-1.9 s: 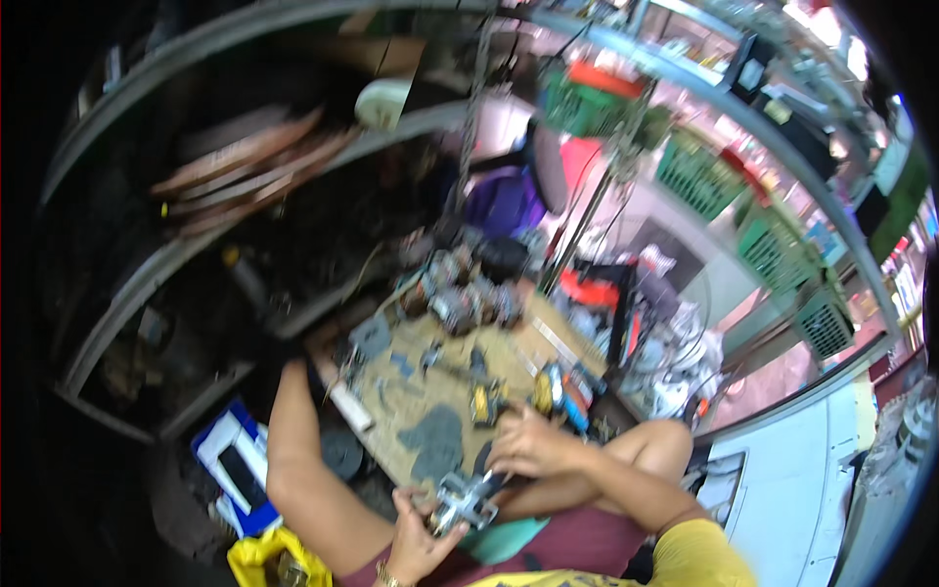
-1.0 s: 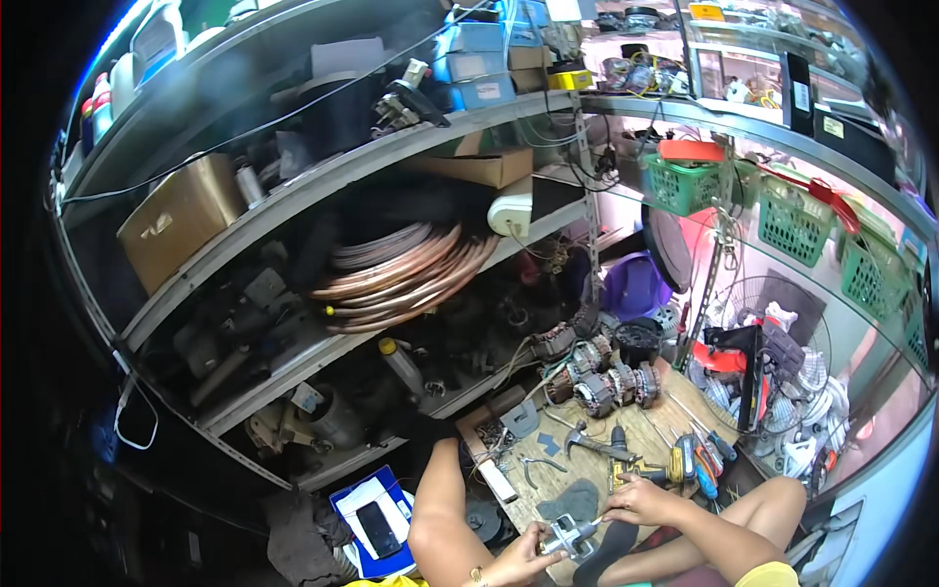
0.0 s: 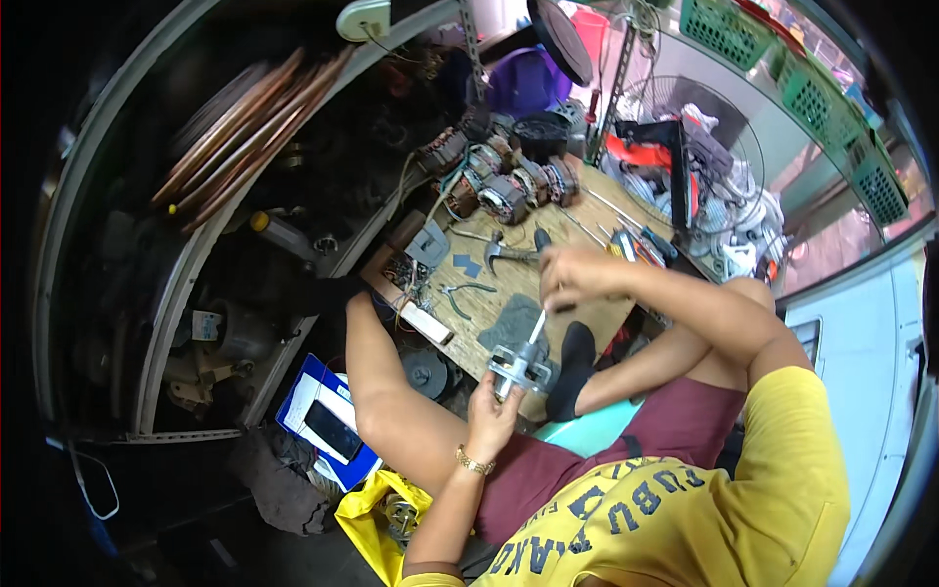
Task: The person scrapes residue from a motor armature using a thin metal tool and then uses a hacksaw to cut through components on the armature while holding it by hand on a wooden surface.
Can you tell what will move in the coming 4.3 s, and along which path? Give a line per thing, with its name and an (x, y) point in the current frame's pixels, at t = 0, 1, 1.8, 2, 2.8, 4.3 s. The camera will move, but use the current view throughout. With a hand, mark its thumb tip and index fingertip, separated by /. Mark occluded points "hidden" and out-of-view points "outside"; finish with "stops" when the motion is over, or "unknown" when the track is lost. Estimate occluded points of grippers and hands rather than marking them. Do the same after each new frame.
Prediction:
small piece of sandpaper: hidden hidden hidden (594, 246) (554, 279) (592, 264)
left hand: (521, 384)/(512, 368) (520, 391)/(508, 377) (520, 393)/(505, 378) (508, 384)/(507, 370) (499, 379)/(519, 385) (503, 379)/(520, 383)
right hand: (547, 310)/(547, 305) (539, 338)/(539, 333) (546, 336)/(547, 330) (571, 265)/(567, 263) (546, 295)/(540, 285) (605, 259)/(581, 257)

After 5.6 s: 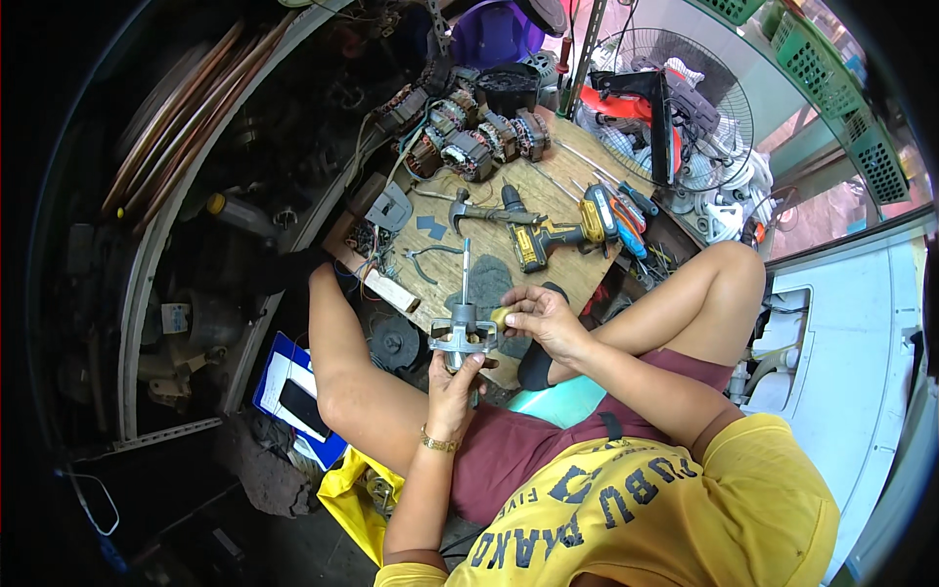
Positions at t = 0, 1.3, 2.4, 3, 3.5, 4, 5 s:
motor armature with metal end bracket: (462, 335) (482, 342) (494, 357) stops
small piece of sandpaper: (500, 316) (493, 287) (515, 318) hidden hidden hidden (539, 288)
left hand: (479, 356)/(468, 337) (494, 369)/(481, 346) (497, 379)/(495, 362) (504, 383)/(500, 357) stops
right hand: (507, 317)/(502, 301) (508, 285)/(497, 275) (523, 319)/(521, 312) (533, 298)/(532, 296) (534, 296)/(533, 293) (524, 292)/(523, 292) (527, 284)/(527, 281)

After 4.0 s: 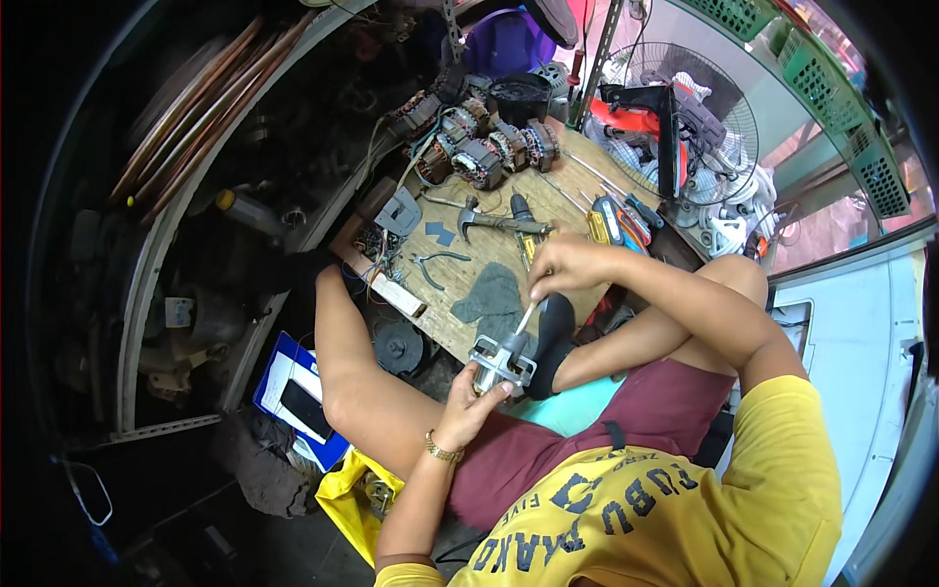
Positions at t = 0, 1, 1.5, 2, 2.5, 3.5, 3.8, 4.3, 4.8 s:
right hand: (529, 301)/(528, 301) (532, 293)/(532, 291) (529, 299)/(527, 299) (540, 300)/(537, 297) (538, 308)/(533, 306) (539, 324)/(533, 321) (536, 333)/(531, 325) (539, 329)/(534, 322) (535, 339)/(529, 331)

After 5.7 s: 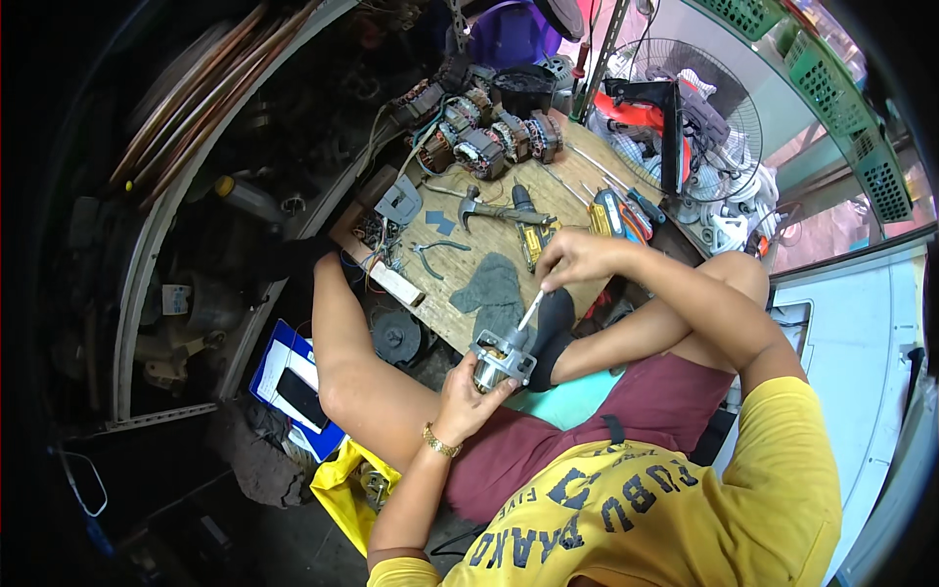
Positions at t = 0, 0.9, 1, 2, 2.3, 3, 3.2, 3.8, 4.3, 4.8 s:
small piece of sandpaper: hidden hidden hidden (531, 275) (533, 303) hidden hidden hidden hidden (570, 266)
left hand: (512, 388)/(497, 358) (509, 388)/(495, 361) (510, 386)/(495, 359) (506, 393)/(497, 361) (506, 392)/(498, 362) (515, 388)/(505, 362) (520, 384)/(509, 361) (493, 359)/(510, 362) (482, 351)/(510, 358) (480, 353)/(494, 349)
right hand: (545, 293)/(537, 290) (537, 312)/(532, 305) (539, 306)/(534, 300) (531, 271)/(525, 268) (534, 304)/(527, 298) (543, 318)/(537, 313) (550, 303)/(545, 300) (546, 311)/(542, 308) (549, 310)/(545, 307) (558, 272)/(555, 270)

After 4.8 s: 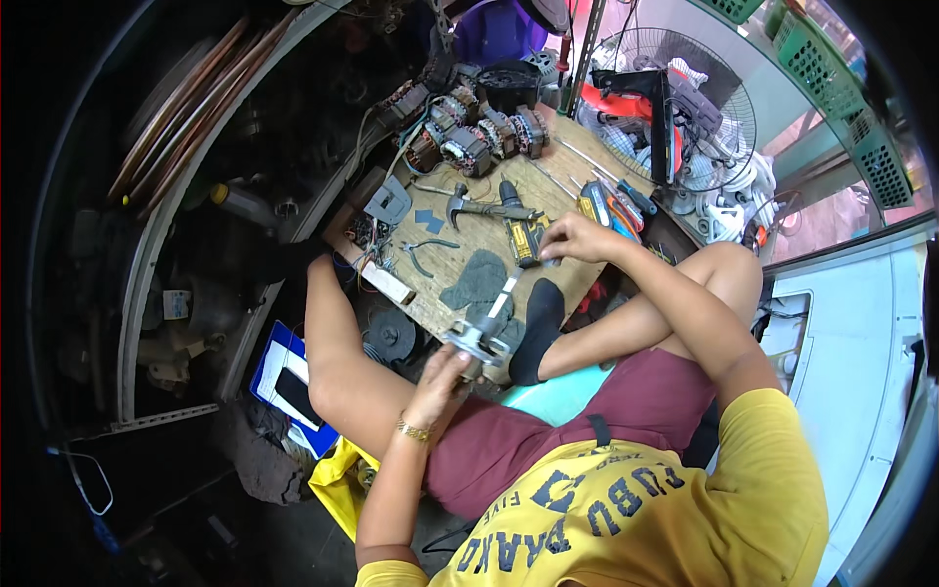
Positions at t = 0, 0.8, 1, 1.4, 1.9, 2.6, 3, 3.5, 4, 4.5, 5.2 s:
motor armature with metal end bracket: (478, 342) (458, 268) (463, 269) (464, 271) (448, 257) (503, 289) (519, 289) (535, 267) (544, 292) (544, 298) (538, 303)
yellow and black cordless drill: (534, 230) (536, 231) (547, 230) (568, 232) (546, 243) (537, 217) stops
left hand: (459, 349)/(475, 344) (463, 283)/(440, 269) (464, 287)/(444, 271) (463, 292)/(443, 277) (469, 269)/(439, 257) (521, 321)/(476, 279) (527, 321)/(489, 281) (545, 317)/(504, 279) (539, 345)/(508, 295) (539, 357)/(530, 303) (535, 360)/(507, 296)
right hand: (539, 266)/(537, 265) (547, 246)/(531, 199) (556, 244)/(547, 199) (570, 255)/(570, 213) (550, 242)/(554, 203) (529, 293)/(513, 257) (542, 285)/(524, 252) (560, 241)/(532, 222) (566, 269)/(550, 240) (559, 269)/(536, 250) (553, 273)/(535, 257)

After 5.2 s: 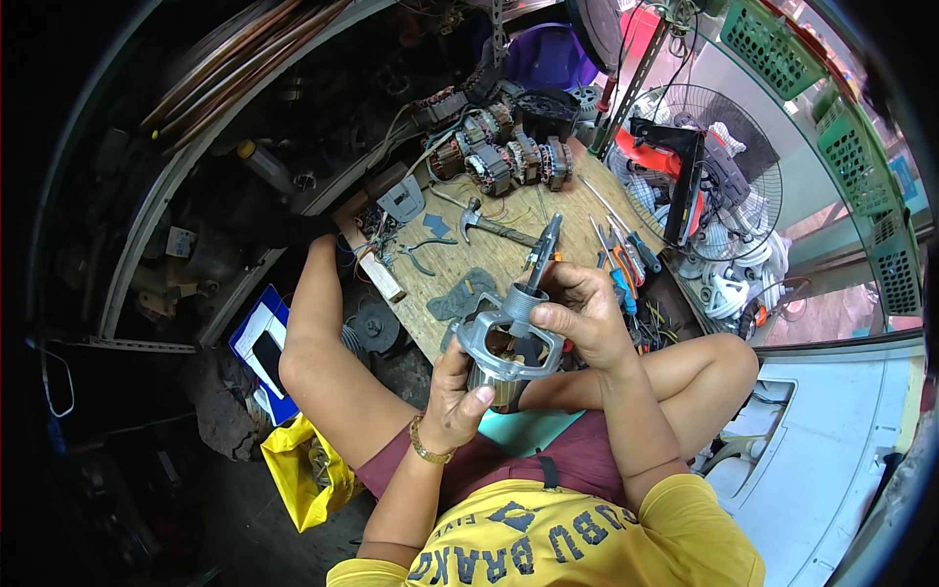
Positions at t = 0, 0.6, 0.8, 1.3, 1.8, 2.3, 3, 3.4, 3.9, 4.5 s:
motor armature with metal end bracket: (509, 339) (508, 344) (508, 344) (498, 317) (495, 316) (504, 318) (498, 320) (492, 327) (480, 331) (472, 333)
left hand: (491, 392)/(485, 323) (487, 396)/(489, 330) (486, 395)/(489, 334) (491, 378)/(421, 330) (484, 377)/(421, 323) (473, 375)/(460, 343) (485, 376)/(435, 331) (457, 368)/(448, 325) (467, 368)/(431, 314) (478, 374)/(420, 304)
right hand: (528, 315)/(518, 294) (528, 324)/(518, 298) (529, 326)/(519, 296) (533, 302)/(512, 275) (533, 304)/(514, 274) (543, 311)/(516, 275) (539, 310)/(517, 273) (530, 323)/(517, 279) (504, 335)/(503, 294) (490, 350)/(493, 309)

